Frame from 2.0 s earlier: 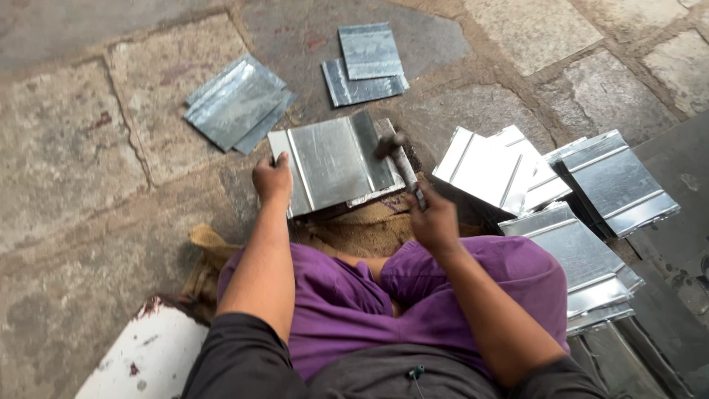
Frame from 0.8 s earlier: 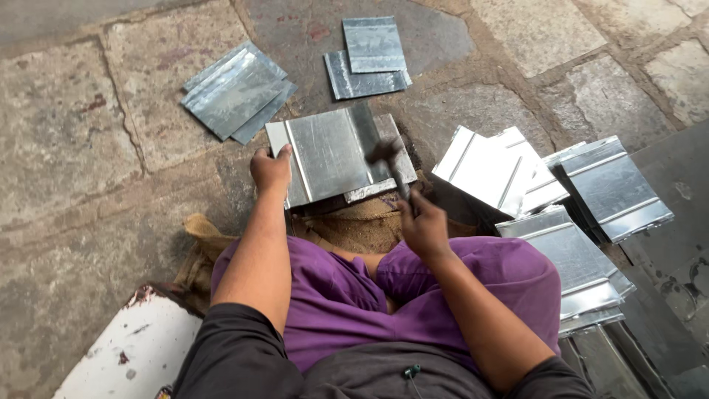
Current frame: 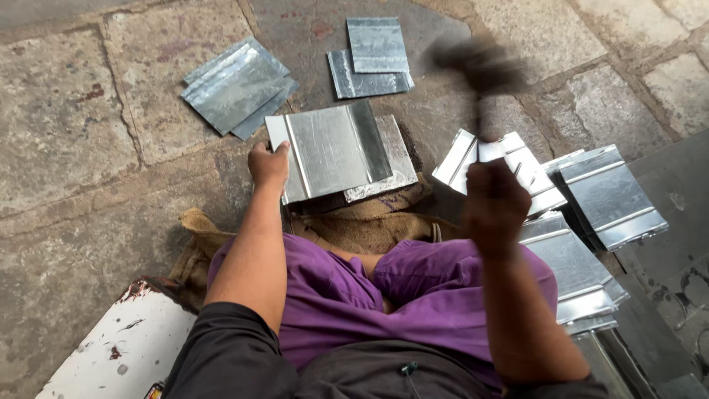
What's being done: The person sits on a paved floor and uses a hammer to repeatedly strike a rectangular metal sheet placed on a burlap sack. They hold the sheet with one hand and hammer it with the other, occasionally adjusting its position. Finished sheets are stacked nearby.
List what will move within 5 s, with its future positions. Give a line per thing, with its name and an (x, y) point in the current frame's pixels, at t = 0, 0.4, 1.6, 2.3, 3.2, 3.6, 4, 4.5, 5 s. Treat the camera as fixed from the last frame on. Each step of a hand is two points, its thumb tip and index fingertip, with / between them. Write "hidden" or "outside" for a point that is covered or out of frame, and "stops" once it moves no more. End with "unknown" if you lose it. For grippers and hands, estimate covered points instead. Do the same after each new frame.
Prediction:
ball-peen hammer: (483, 111) (395, 190) (404, 178) (420, 181) (420, 159) (421, 127) (398, 146) (380, 152) (406, 139)
right hand: (468, 177)/(468, 173) (400, 211)/(405, 196) (410, 208)/(410, 200) (418, 208)/(418, 194) (417, 194)/(416, 181) (421, 170)/(425, 151) (406, 180)/(412, 162) (395, 178)/(402, 159) (415, 169)/(417, 157)

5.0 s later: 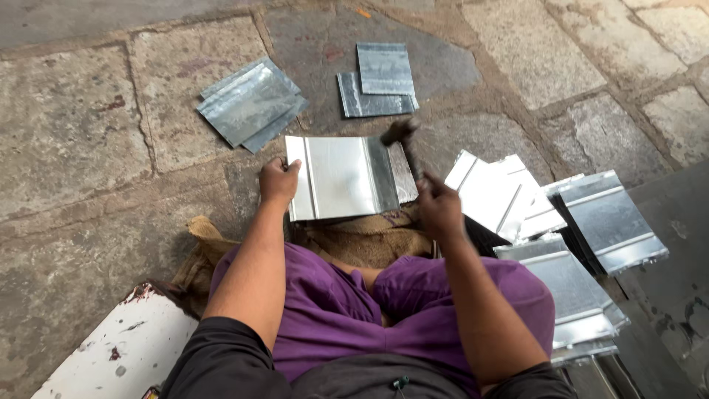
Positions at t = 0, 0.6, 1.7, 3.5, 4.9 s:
ball-peen hammer: (411, 156) (424, 188) (468, 146) (515, 135) (488, 195)
ribbed rectangular metal sheet: (341, 177) (343, 157) stops
left hand: (298, 163)/(294, 169) (296, 169)/(309, 158) (312, 154)/(281, 160) stops
right hand: (419, 185)/(421, 174) (421, 197)/(422, 201) (458, 192)/(453, 198) (469, 189)/(473, 184) (440, 206)/(442, 190)

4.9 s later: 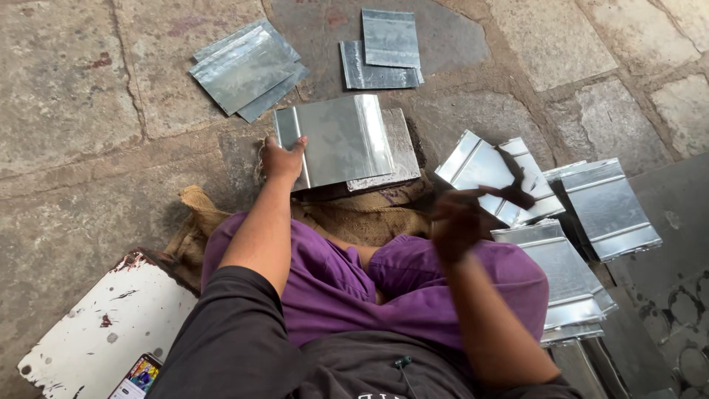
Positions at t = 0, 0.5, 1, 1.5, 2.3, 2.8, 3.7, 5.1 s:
ball-peen hammer: (493, 193) (620, 222) (589, 127) (449, 121) (630, 178) (544, 110) (416, 168) (427, 117)
ribbed rectangular metal sheet: (333, 142) (330, 150) (332, 153) (332, 149) (334, 156) (331, 163) stops
left hand: (306, 141)/(279, 144) (306, 147)/(263, 132) (306, 148)/(271, 135) (301, 145)/(270, 140) (306, 146)/(267, 132) (303, 150)/(264, 131) (302, 152)/(257, 133) (301, 153)/(264, 136)
right hand: (442, 201)/(445, 184) (550, 212)/(539, 187) (529, 188)/(552, 167) (449, 171)/(447, 180) (582, 199)/(594, 161) (516, 159)/(519, 138) (413, 199)/(412, 193) (429, 167)/(432, 151)

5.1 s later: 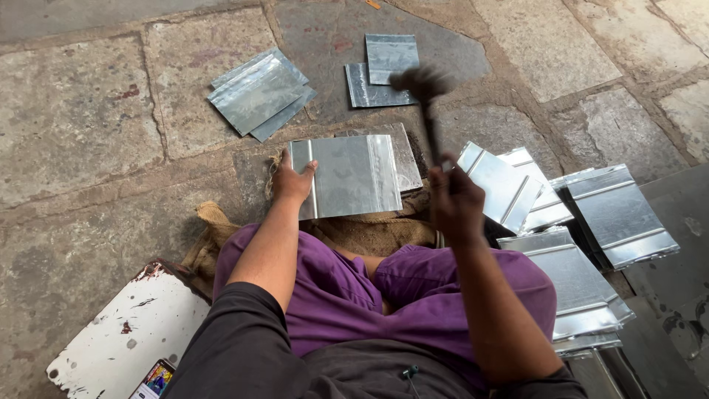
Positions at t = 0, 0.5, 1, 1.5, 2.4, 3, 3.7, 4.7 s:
ball-peen hammer: (430, 124) (407, 155) (400, 165) (404, 150) (461, 106) (463, 134) (401, 171) (417, 158)
left hand: (316, 165)/(282, 150) (316, 167)/(283, 153) (316, 169)/(283, 153) (315, 169)/(281, 155) (313, 164)/(281, 154) (312, 163)/(284, 161) stops
right hand: (435, 171)/(437, 156) (416, 189)/(418, 181) (412, 188)/(410, 181) (413, 178)/(415, 170) (450, 162)/(451, 144) (447, 186)/(449, 168) (412, 198)/(419, 185) (425, 192)/(428, 182)

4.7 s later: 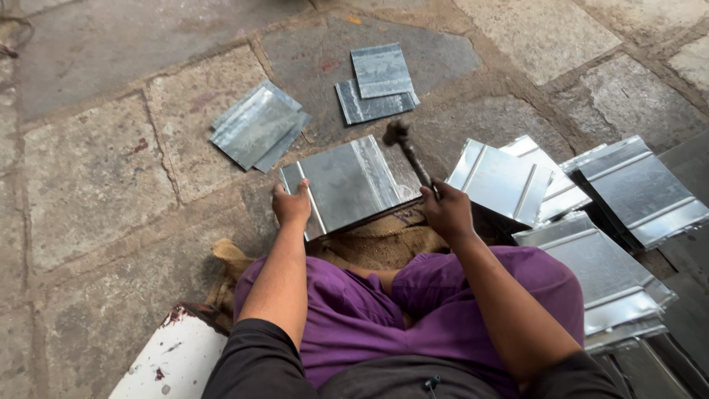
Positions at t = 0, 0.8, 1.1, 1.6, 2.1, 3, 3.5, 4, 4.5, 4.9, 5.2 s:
ball-peen hammer: (412, 158) (412, 172) (427, 155) (439, 168) (474, 117) (414, 167) (456, 142) (525, 143) (505, 155) (468, 158) (417, 179)
ribbed rectangular metal sheet: (341, 186) (335, 184) (334, 183) (336, 179) (344, 183) (338, 183) (331, 161) (366, 183) (368, 188) (347, 185) (355, 200)
left hand: (307, 180)/(286, 186) (299, 179)/(282, 186) (299, 177)/(280, 185) (299, 175)/(281, 183) (308, 175)/(285, 178) (294, 172)/(286, 179) (319, 124)/(287, 100) (361, 222)/(358, 214) (346, 166)/(322, 167) (318, 189)/(305, 199) (321, 183)/(276, 169)
right hand: (425, 191)/(428, 180) (423, 201)/(424, 193) (437, 198)/(438, 186) (439, 204)/(442, 194) (472, 179)/(470, 162) (420, 190)/(424, 191) (448, 175)/(444, 183) (484, 165)/(483, 178) (474, 174)/(474, 182) (451, 174)/(456, 173) (418, 199)/(419, 188)

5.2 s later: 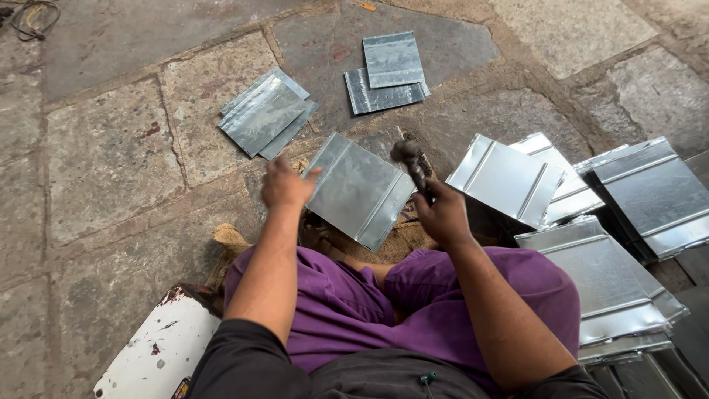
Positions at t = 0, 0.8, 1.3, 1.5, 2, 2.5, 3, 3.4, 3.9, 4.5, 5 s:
ball-peen hammer: (418, 174) (437, 150) (420, 135) (456, 97) (414, 134) (464, 130) (612, 100) (444, 109) (413, 159) (401, 161) (609, 180)
ribbed rectangular metal sheet: (356, 191) (333, 174) (332, 171) (332, 172) (334, 177) (332, 176) (332, 177) (329, 173) (330, 179) (332, 176) (334, 175)
left hand: (321, 171)/(278, 155) (308, 158)/(286, 168) (309, 153)/(279, 137) (309, 154)/(276, 136) (307, 156)/(276, 143) (306, 155)/(277, 145) (304, 155)/(276, 145) (298, 154)/(273, 144) (297, 153)/(274, 145) (298, 155)/(276, 150) (297, 154)/(286, 158)
right hand: (416, 195)/(420, 183) (434, 176)/(442, 158) (411, 156)/(416, 143) (450, 128)/(449, 133) (424, 145)/(427, 140) (439, 148)/(437, 145) (524, 122)/(512, 125) (447, 136)/(448, 154) (412, 175)/(415, 178) (409, 187)/(414, 185) (474, 171)/(469, 168)

